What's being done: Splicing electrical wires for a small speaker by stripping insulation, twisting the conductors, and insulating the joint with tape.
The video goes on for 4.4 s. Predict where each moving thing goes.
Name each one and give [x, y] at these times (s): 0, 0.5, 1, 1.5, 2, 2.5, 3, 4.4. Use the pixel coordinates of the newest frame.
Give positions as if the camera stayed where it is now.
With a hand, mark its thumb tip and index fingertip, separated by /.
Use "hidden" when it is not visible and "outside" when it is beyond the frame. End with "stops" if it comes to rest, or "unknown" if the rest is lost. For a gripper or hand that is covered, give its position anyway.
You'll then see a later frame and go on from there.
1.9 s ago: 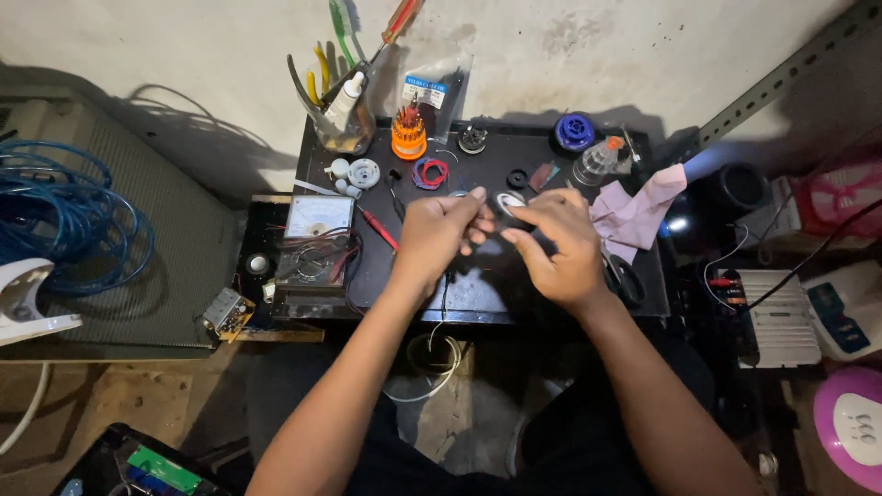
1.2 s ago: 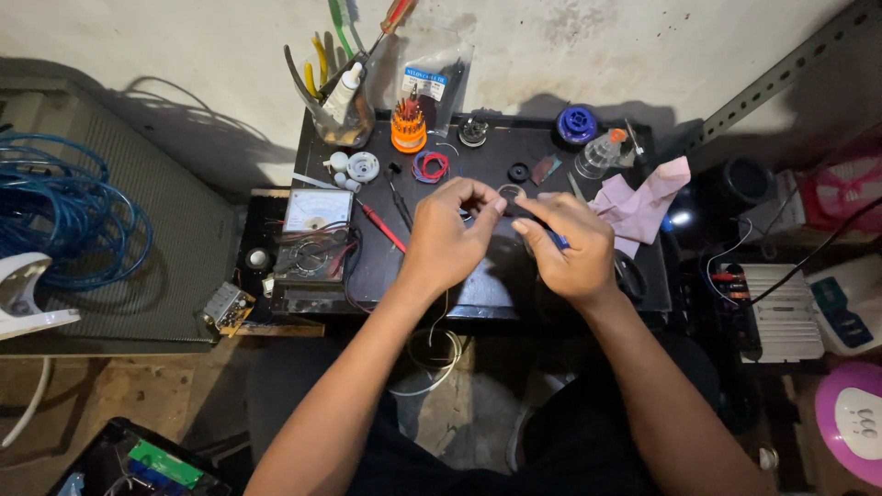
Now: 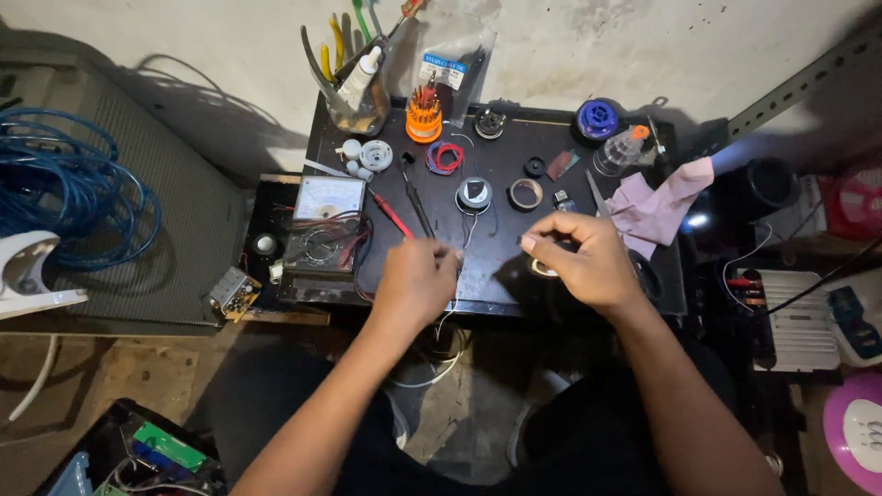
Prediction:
black electrical tape roll: [550, 256] [532, 266] [516, 277] [503, 277] [496, 285] [494, 288] [492, 287] [496, 300]
left hand: [458, 258]/[460, 262] [472, 261]/[475, 271] [455, 271]/[456, 270] [462, 284]/[464, 277] [458, 291]/[465, 289] [459, 288]/[461, 284] [458, 277]/[465, 282] [451, 276]/[465, 284]
right hand: [528, 240]/[525, 243] [507, 256]/[506, 257] [490, 261]/[488, 261] [477, 261]/[478, 263] [473, 273]/[474, 275] [467, 279]/[473, 282] [473, 275]/[474, 282] [463, 280]/[458, 275]

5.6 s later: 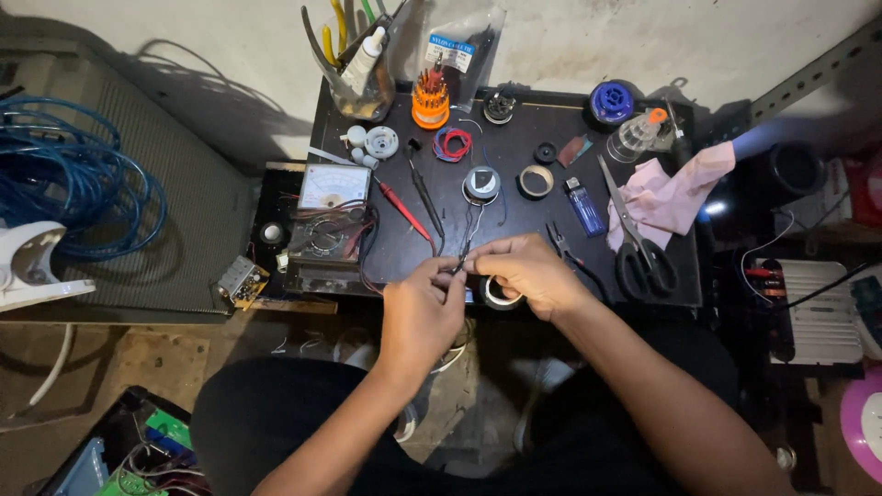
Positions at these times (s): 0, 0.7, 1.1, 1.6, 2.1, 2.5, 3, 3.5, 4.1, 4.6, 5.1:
black electrical tape roll: [503, 291] [499, 289] [489, 284] [484, 277] [496, 280] [502, 277] [511, 274] [495, 274] [455, 251] [447, 248] [448, 246]
left hand: [459, 276]/[459, 268] [453, 278]/[454, 272] [453, 269]/[454, 266] [449, 264]/[454, 266] [451, 261]/[456, 262] [451, 264]/[458, 261] [459, 259]/[464, 258] [460, 263]/[463, 264] [468, 260]/[472, 259] [465, 260]/[470, 255] [474, 269]/[480, 272]
right hand: [475, 270]/[463, 255] [469, 269]/[462, 257] [464, 265]/[454, 256] [461, 262]/[455, 259] [482, 269]/[478, 260] [488, 276]/[484, 269] [489, 261]/[483, 259] [486, 257]/[480, 258] [467, 249]/[455, 228] [502, 225]/[494, 212] [461, 238]/[462, 236]

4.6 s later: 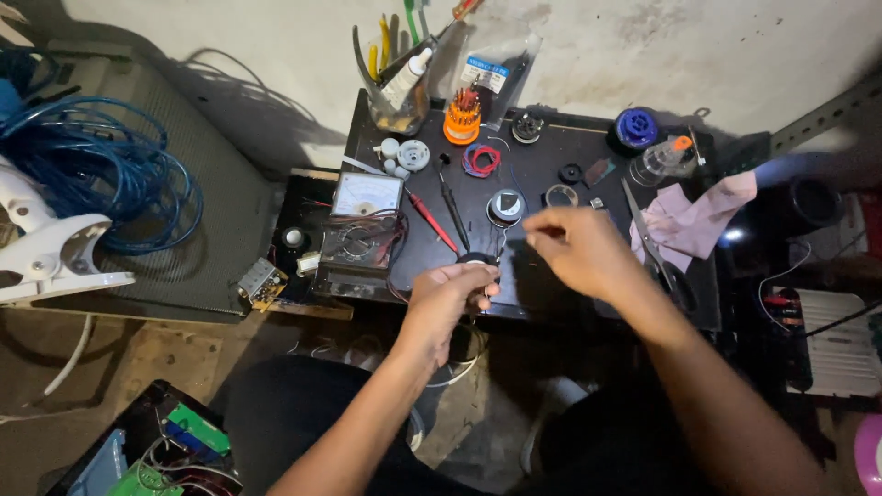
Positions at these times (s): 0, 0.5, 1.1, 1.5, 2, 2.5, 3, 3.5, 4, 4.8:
black electrical tape roll: [477, 260] [475, 258] [448, 251] [511, 241] [559, 253] [543, 261] [531, 264] [536, 274] [535, 274] [528, 269]
left hand: [495, 273]/[498, 268] [503, 282]/[507, 285] [505, 282]/[508, 288] [497, 284]/[504, 282] [495, 284]/[500, 278] [495, 281]/[499, 277] [495, 279]/[500, 273] [503, 287]/[503, 285] stops
right hand: [531, 241]/[524, 228] [487, 251]/[488, 250] [454, 258]/[462, 248] [506, 257]/[526, 259] [527, 258]/[552, 279] [523, 269]/[517, 264] [507, 272]/[506, 267] [508, 277]/[506, 268] [510, 277]/[507, 268] [502, 275]/[506, 254]

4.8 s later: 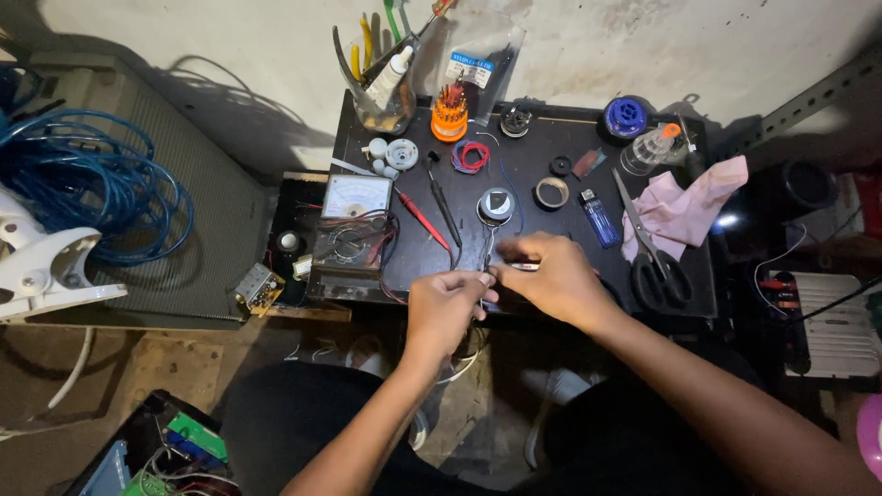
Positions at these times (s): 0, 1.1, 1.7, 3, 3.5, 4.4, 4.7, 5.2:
black electrical tape roll: [518, 265] [472, 260] [474, 255] [516, 237] [520, 255] [468, 237] [468, 255] [467, 241]
left hand: [485, 278]/[492, 280] [497, 264]/[504, 257] [504, 271]/[508, 279] [494, 272]/[501, 275] [492, 268]/[496, 265] [505, 273]/[505, 276] [500, 282]/[499, 293] [505, 274]/[504, 290]
right hand: [492, 271]/[497, 251] [514, 276]/[504, 270] [472, 246]/[480, 244] [497, 260]/[534, 261] [516, 250]/[506, 248] [454, 246]/[480, 238] [448, 253]/[465, 237] [445, 238]/[465, 222]

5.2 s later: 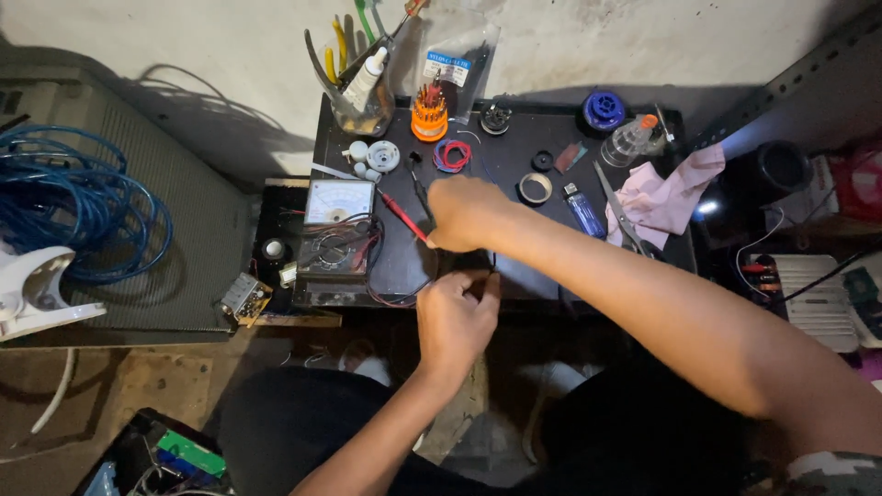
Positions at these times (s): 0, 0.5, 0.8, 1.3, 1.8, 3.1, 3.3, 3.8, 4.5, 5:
black electrical tape roll: [452, 240] [458, 239] [462, 243] [504, 231] [490, 245] [524, 247] [522, 248] stops
left hand: [492, 271]/[491, 288] [489, 265]/[488, 289] [472, 280]/[491, 278] [496, 254]/[505, 252] [490, 259]/[492, 261] [489, 241]/[500, 255] [485, 240]/[500, 255] [488, 268]/[486, 249] [485, 270]/[477, 241] [489, 272]/[479, 264]
right hand: [430, 238]/[449, 221] [435, 245]/[447, 242] [443, 252]/[449, 245] [493, 246]/[484, 244] [478, 265]/[469, 263] [507, 261]/[509, 256] [506, 259]/[509, 254] [500, 260]/[504, 253] [493, 263]/[493, 253] [496, 260]/[495, 254]

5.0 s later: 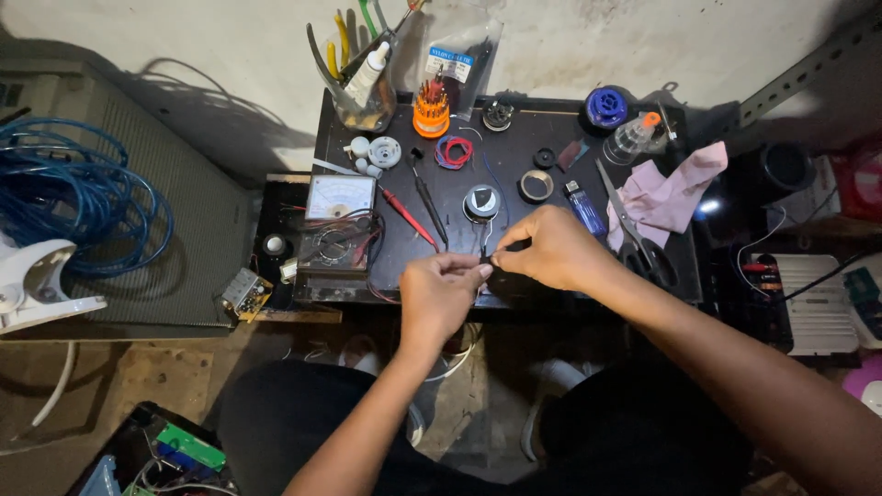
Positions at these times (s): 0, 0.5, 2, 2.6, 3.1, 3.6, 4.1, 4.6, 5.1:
black electrical tape roll: [517, 248] [515, 253] [507, 260] [508, 258] [464, 248] [462, 249] [435, 250] [433, 243] [511, 230]
thin white speaker wire: [481, 276] [475, 276] [467, 265] [465, 266] [479, 264] [481, 271] [486, 273] [482, 275] [475, 266]
left hand: [488, 270]/[478, 262] [477, 265]/[481, 266] [474, 251]/[481, 252] [472, 248]/[479, 248] [488, 250]/[490, 252] [492, 259]/[492, 259] [497, 265]/[496, 257] [491, 261]/[492, 260] [484, 259]/[484, 252]
right hand: [496, 258]/[495, 252] [495, 256]/[493, 246] [502, 264]/[499, 260] [492, 263]/[488, 255] [528, 246]/[519, 240] [454, 244]/[452, 245] [439, 238]/[423, 235] [456, 229]/[427, 230] [487, 254]/[531, 273]

